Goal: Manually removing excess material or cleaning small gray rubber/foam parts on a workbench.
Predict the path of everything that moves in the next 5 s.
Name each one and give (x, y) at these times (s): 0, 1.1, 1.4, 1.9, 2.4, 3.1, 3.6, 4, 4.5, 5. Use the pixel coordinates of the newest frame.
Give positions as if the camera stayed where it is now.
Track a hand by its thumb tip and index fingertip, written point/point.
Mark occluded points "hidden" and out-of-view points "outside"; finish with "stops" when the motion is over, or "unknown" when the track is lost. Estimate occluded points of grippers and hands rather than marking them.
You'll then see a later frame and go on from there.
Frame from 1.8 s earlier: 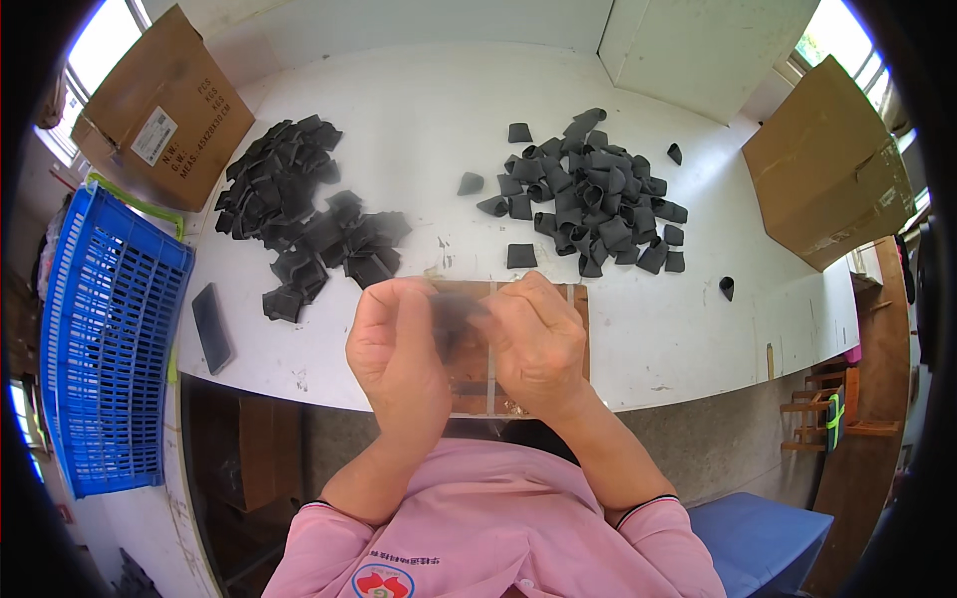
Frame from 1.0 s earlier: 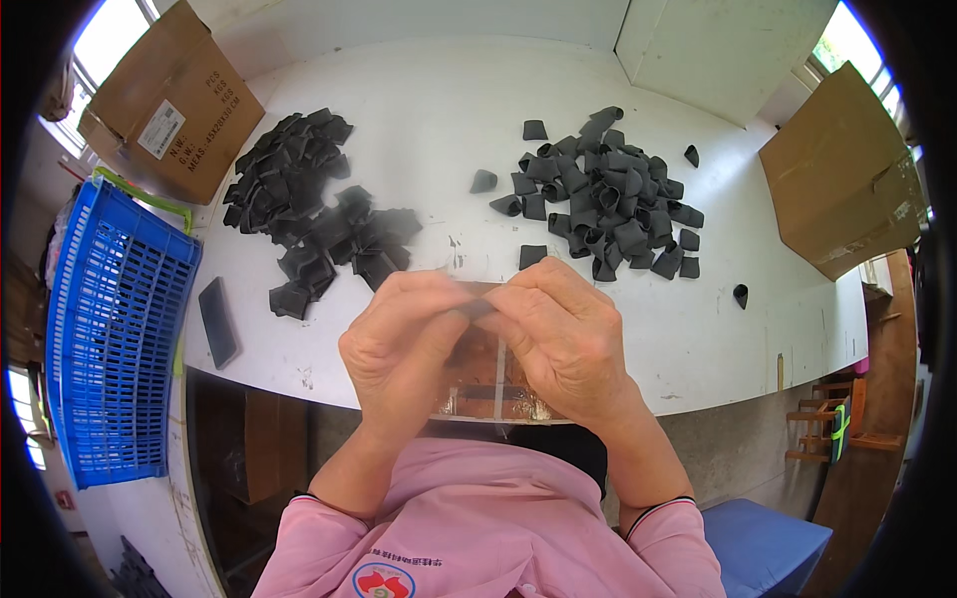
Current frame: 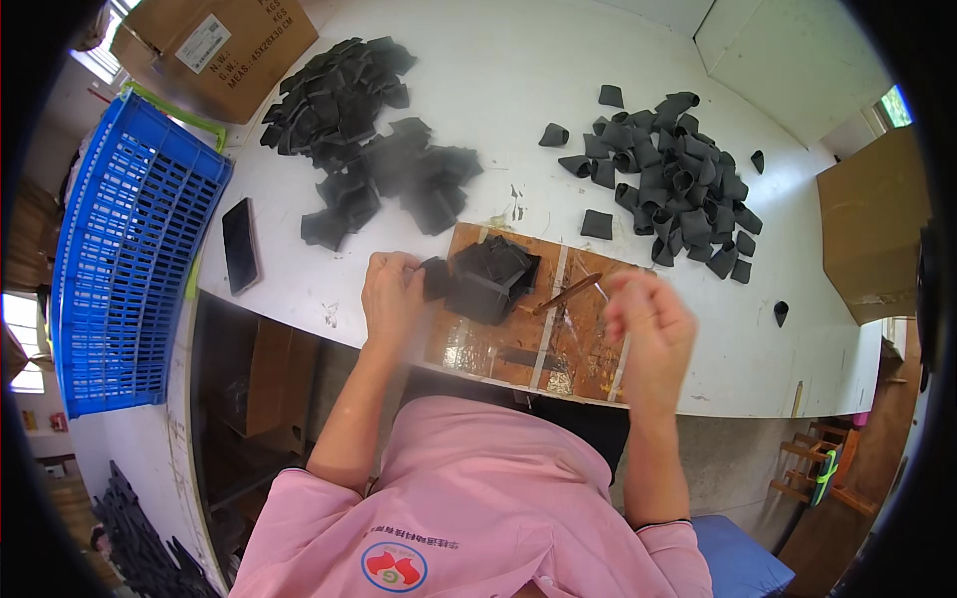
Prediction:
small dark gray fabric sleeve: (434, 278) (547, 357) (547, 367) (543, 350) (545, 299) (547, 270) (523, 263) (515, 280) (577, 173) (617, 98)
small dark gray fabric sleeve: hidden hidden hidden hidden hidden hidden hidden hidden (486, 301) (498, 335)
left hand: (417, 271)/(407, 256) (529, 372)/(522, 361) (534, 366)/(528, 361) (535, 355)/(536, 324) (516, 283)/(525, 263) (540, 269)/(550, 254) (490, 261)/(498, 252) (497, 276)/(498, 272) (486, 310)/(482, 277) (480, 349)/(478, 329)
right hand: (631, 290)/(617, 281) (567, 337)/(561, 339) (550, 367)/(570, 354) (557, 343)/(561, 335) (587, 273)/(578, 310) (540, 325)/(590, 276) (566, 287)/(589, 268) (555, 298)/(576, 297) (621, 277)/(585, 290) (516, 336)/(495, 343)

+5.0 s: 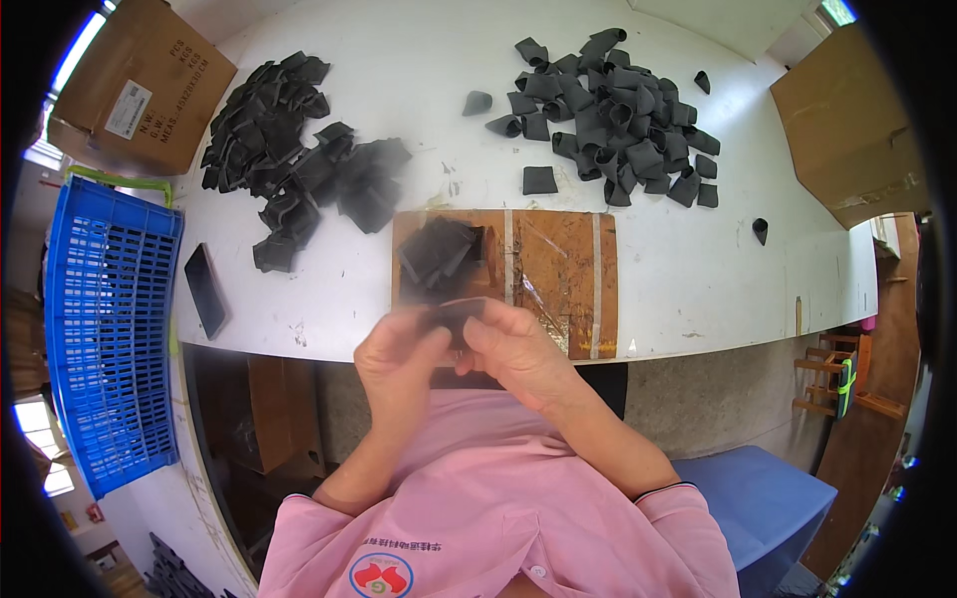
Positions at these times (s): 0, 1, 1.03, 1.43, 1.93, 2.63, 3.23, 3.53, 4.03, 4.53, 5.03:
small dark gray fabric sleeve: (452, 318) (485, 380) (482, 372) (484, 347) (486, 324) (496, 308) (502, 317) (483, 294) (474, 267) (518, 258) (465, 269)
left hand: (438, 336)/(430, 318) (468, 366)/(468, 360) (467, 361)/(468, 355) (476, 336)/(472, 332) (488, 338)/(481, 330) (475, 316)/(464, 292) (474, 304)/(467, 291) (417, 300)/(460, 246) (446, 245)/(466, 219) (488, 269)/(500, 235) (407, 261)/(413, 260)
right hand: (469, 315)/(451, 327) (488, 364)/(491, 340) (486, 353)/(493, 327) (486, 340)/(496, 329) (487, 338)/(492, 326) (514, 310)/(516, 295) (526, 289)/(522, 314) (509, 223)/(518, 267) (489, 223)/(503, 260) (517, 272)/(526, 225) (505, 278)/(508, 254)

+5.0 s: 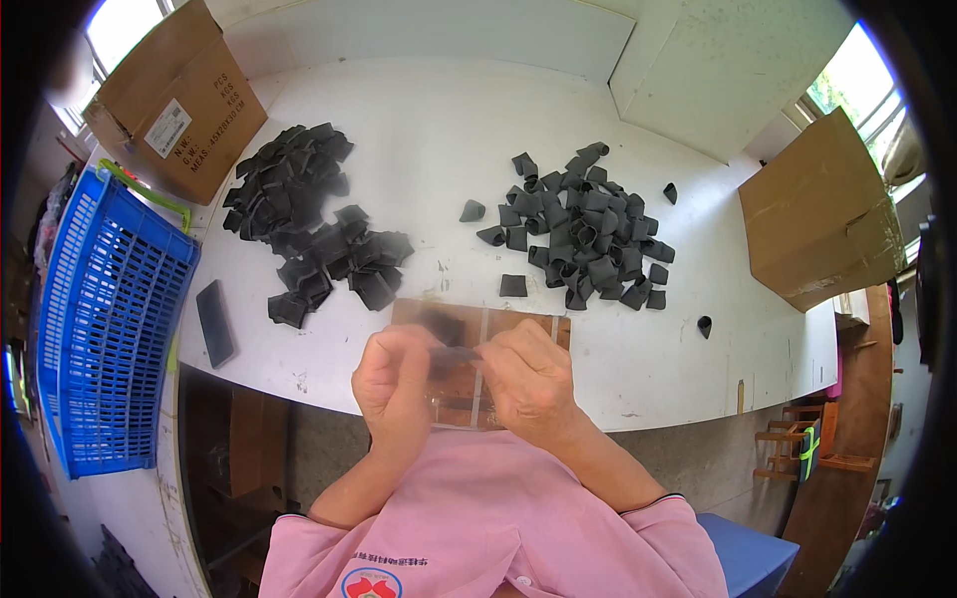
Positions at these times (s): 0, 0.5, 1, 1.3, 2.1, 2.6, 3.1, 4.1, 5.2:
small dark gray fabric sleeve: (453, 357) (468, 340) hidden hidden hidden hidden hidden hidden hidden
small dark gray fabric sleeve: hidden hidden (427, 355) (431, 365) (466, 389) (481, 380) (473, 386) (461, 343) (472, 360)
left hand: (416, 348)/(419, 347) (454, 338)/(450, 323) (410, 359)/(412, 337) (416, 373)/(412, 374) (457, 383)/(457, 382) (470, 382)/(465, 371) (450, 379)/(446, 355) (451, 352)/(433, 306) (454, 362)/(466, 344)
right hand: (479, 365)/(482, 351) (484, 355)/(498, 353) (494, 370)/(490, 381) (461, 399)/(468, 388) (493, 366)/(508, 359) (491, 381)/(491, 374) (489, 372)/(488, 389) (469, 339)/(479, 334) (471, 366)/(481, 352)

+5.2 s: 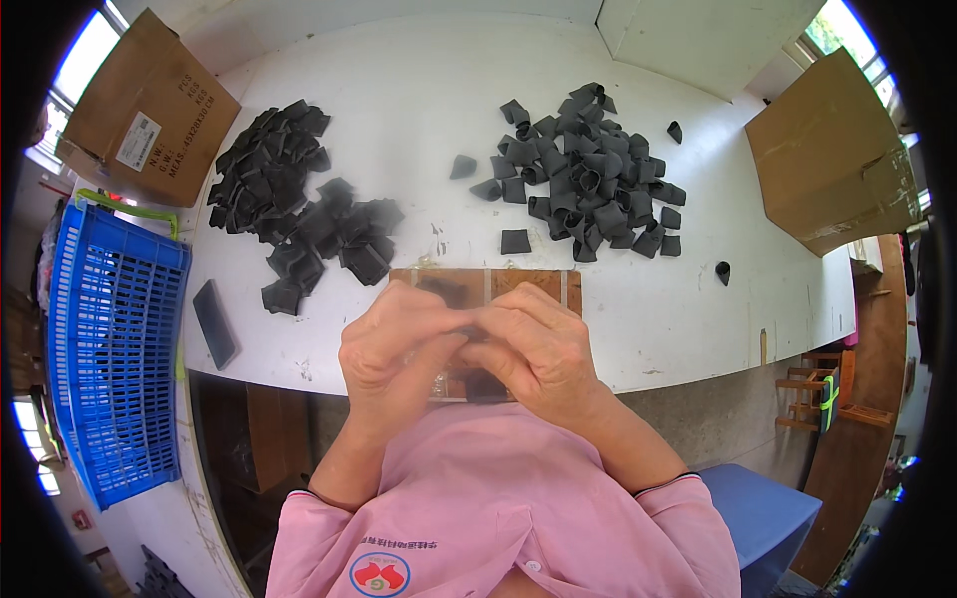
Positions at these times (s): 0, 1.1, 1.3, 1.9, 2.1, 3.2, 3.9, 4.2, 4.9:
small dark gray fabric sleeve: (484, 387) (502, 383) (504, 382) (529, 364) (529, 364) (487, 345) (491, 345) (484, 352) (465, 352)
left hand: (452, 335)/(462, 315) (486, 397)/(494, 383) (496, 388)/(498, 384) (498, 371)/(516, 365) (488, 364)/(502, 354) (485, 359)/(481, 357) (477, 364)/(471, 354) (465, 356)/(461, 350) (420, 356)/(433, 333)
right hand: (471, 338)/(480, 321) (531, 362)/(528, 365) (530, 373)/(520, 361) (521, 371)/(511, 366) (530, 350)/(523, 352) (501, 354)/(506, 352) (507, 352)/(516, 340) (494, 353)/(498, 345) (484, 307)/(488, 329)

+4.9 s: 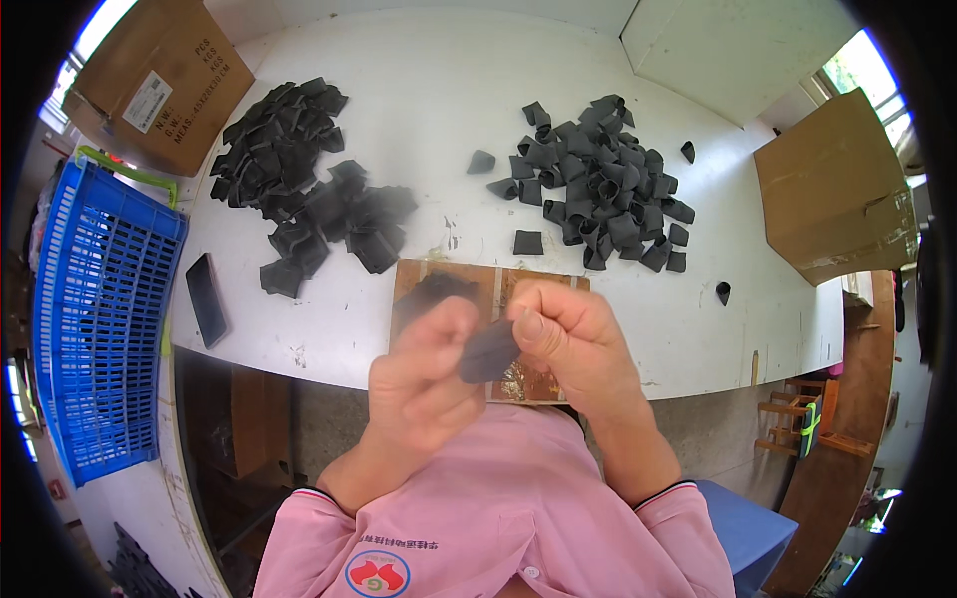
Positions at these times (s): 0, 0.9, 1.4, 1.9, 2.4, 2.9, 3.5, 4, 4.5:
small dark gray fabric sleeve: (487, 351) (485, 326) (478, 333) (489, 318) hidden hidden hidden hidden hidden
small dark gray fabric sleeve: hidden hidden hidden hidden (436, 325) (477, 356) (469, 361) (470, 360) (476, 368)
left hand: (445, 352)/(461, 329) (460, 311)/(454, 307) (450, 324)/(447, 308) (451, 306)/(450, 292) (417, 323)/(417, 311) (439, 369)/(435, 344) (449, 373)/(445, 360) (465, 368)/(463, 358) (443, 358)/(447, 342)
right hand: (517, 307)/(515, 330) (482, 348)/(509, 304) (495, 347)/(504, 323) (514, 328)/(525, 321) (513, 348)/(500, 347) (495, 350)/(487, 358) (482, 368)/(478, 373) (479, 367)/(483, 351) (494, 362)/(492, 371)

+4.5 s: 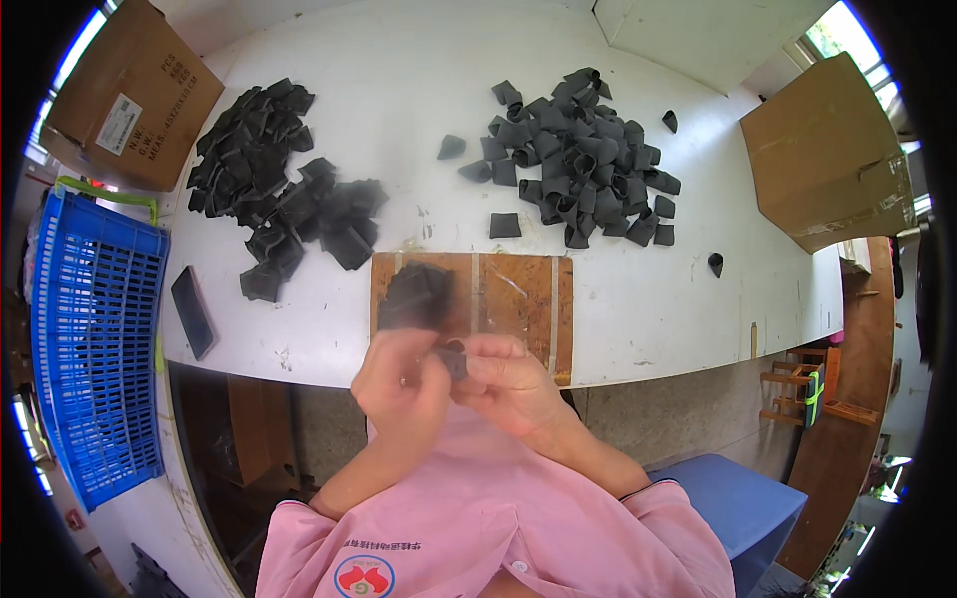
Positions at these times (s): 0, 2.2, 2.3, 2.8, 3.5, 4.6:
small dark gray fabric sleeve: hidden (430, 291) (432, 300) (447, 342) (461, 348) (447, 313)
left hand: (418, 352)/(420, 336) (420, 302)/(416, 283) (420, 300)/(418, 289) (438, 348)/(437, 348) (444, 352)/(443, 329) (427, 317)/(434, 296)
right hand: (469, 353)/(468, 362) (523, 265)/(509, 275) (503, 305)/(490, 316) (457, 354)/(464, 346) (483, 341)/(479, 350) (456, 291)/(459, 319)

